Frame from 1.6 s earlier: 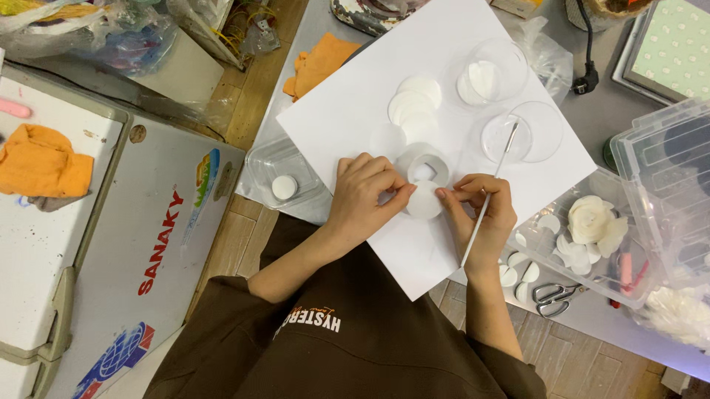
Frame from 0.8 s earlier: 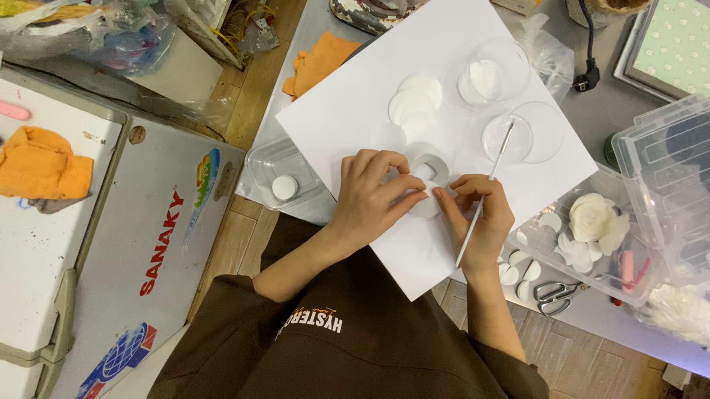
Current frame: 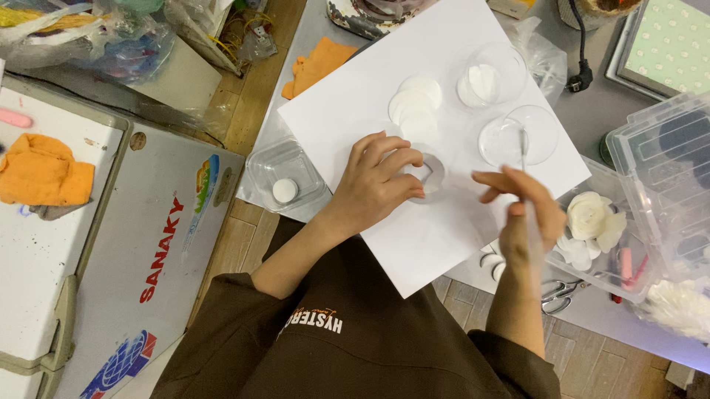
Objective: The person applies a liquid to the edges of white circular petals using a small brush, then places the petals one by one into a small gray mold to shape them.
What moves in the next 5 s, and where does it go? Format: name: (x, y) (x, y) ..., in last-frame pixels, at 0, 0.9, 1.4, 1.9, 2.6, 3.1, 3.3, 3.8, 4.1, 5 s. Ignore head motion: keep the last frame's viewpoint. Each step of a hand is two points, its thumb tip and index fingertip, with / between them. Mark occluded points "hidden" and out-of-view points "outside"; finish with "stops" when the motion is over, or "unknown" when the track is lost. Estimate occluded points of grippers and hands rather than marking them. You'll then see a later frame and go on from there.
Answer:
small white-handled brush: (529, 205) (496, 200) (511, 200) (517, 202) (545, 207) (536, 208) (534, 207) (496, 217) (481, 222) (471, 209)
white circular petal: hidden hidden hidden hidden hidden (397, 128) (380, 138) (415, 192) (424, 211) (416, 208)
left hand: (424, 196)/(407, 193) (414, 199)/(409, 189) (414, 198)/(408, 192) (412, 198)/(407, 192) (421, 202)/(412, 188) (398, 147)/(398, 127) (390, 162)/(382, 118) (403, 188)/(401, 186) (399, 209)/(410, 184) (407, 199)/(398, 189)
right hand: (509, 200)/(503, 169) (475, 193)/(463, 190) (490, 191)/(473, 190) (495, 192)/(476, 193) (526, 194)/(504, 189) (531, 197)/(510, 187) (528, 197)/(510, 182) (477, 217)/(481, 206) (441, 203)/(470, 210) (433, 196)/(459, 207)

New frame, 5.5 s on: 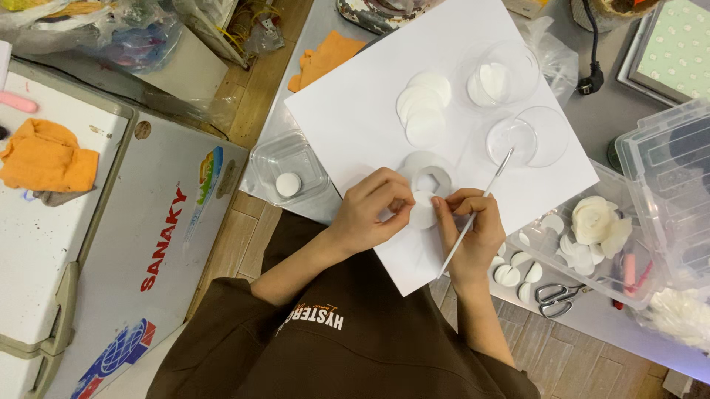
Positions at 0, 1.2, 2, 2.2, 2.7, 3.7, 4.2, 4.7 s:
small white-handled brush: (476, 213) (577, 188) (514, 212) (514, 211) (518, 216) (589, 216) (606, 160) (542, 214)
small gray mold: (427, 176) (437, 183) (432, 177) (431, 179) (433, 177) (439, 188) stops
white circular petal: (422, 211) (425, 196) (420, 193) (420, 193) (421, 193) hidden hidden hidden
left hand: (410, 206)/(408, 202) (428, 203)/(421, 194) (423, 199)/(418, 191) (423, 201)/(419, 192) (422, 200)/(418, 192) (409, 194)/(415, 197) (421, 155)/(421, 119) (421, 140)/(424, 112)
right hand: (437, 198)/(462, 210) (560, 175)/(547, 152) (480, 202)/(473, 197) (478, 197)/(472, 195) (484, 196)/(475, 202) (565, 193)/(554, 188) (559, 128)/(565, 139) (534, 198)/(526, 181)

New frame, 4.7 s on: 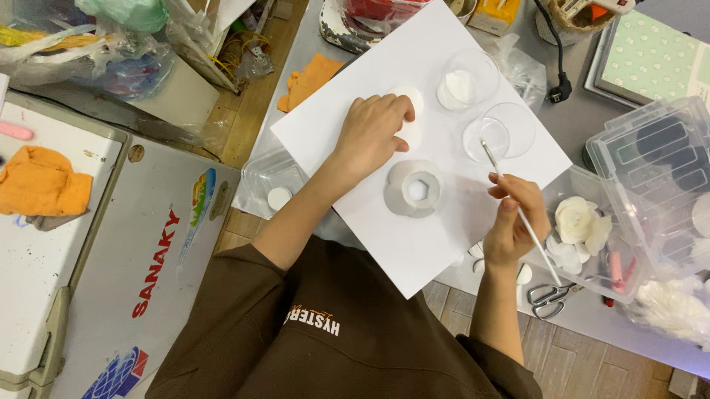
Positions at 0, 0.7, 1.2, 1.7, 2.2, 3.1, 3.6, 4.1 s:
small white-handled brush: (520, 211) (500, 206) (496, 208) (493, 208) (491, 211) (478, 216) (493, 218) (459, 206)
small gray mold: (415, 188) (415, 188) (415, 188) (415, 188) (415, 188) (415, 188) (402, 178) (407, 178)
white circular petal: hidden hidden (410, 115) (400, 111) (398, 110) (427, 207) (433, 211) (405, 207)
left hand: (405, 149)/(405, 122) (407, 145)/(423, 123) (406, 128)/(409, 126) (399, 100)/(400, 87) (394, 98)/(402, 88) (424, 205)/(418, 181) (395, 199)/(392, 178) (396, 197)/(380, 204)
right hand: (511, 196)/(504, 180) (493, 196)/(481, 178) (485, 196)/(477, 180) (481, 196)/(472, 181) (480, 197)/(471, 184) (441, 210)/(463, 209) (452, 207)/(481, 209) (420, 198)/(447, 202)

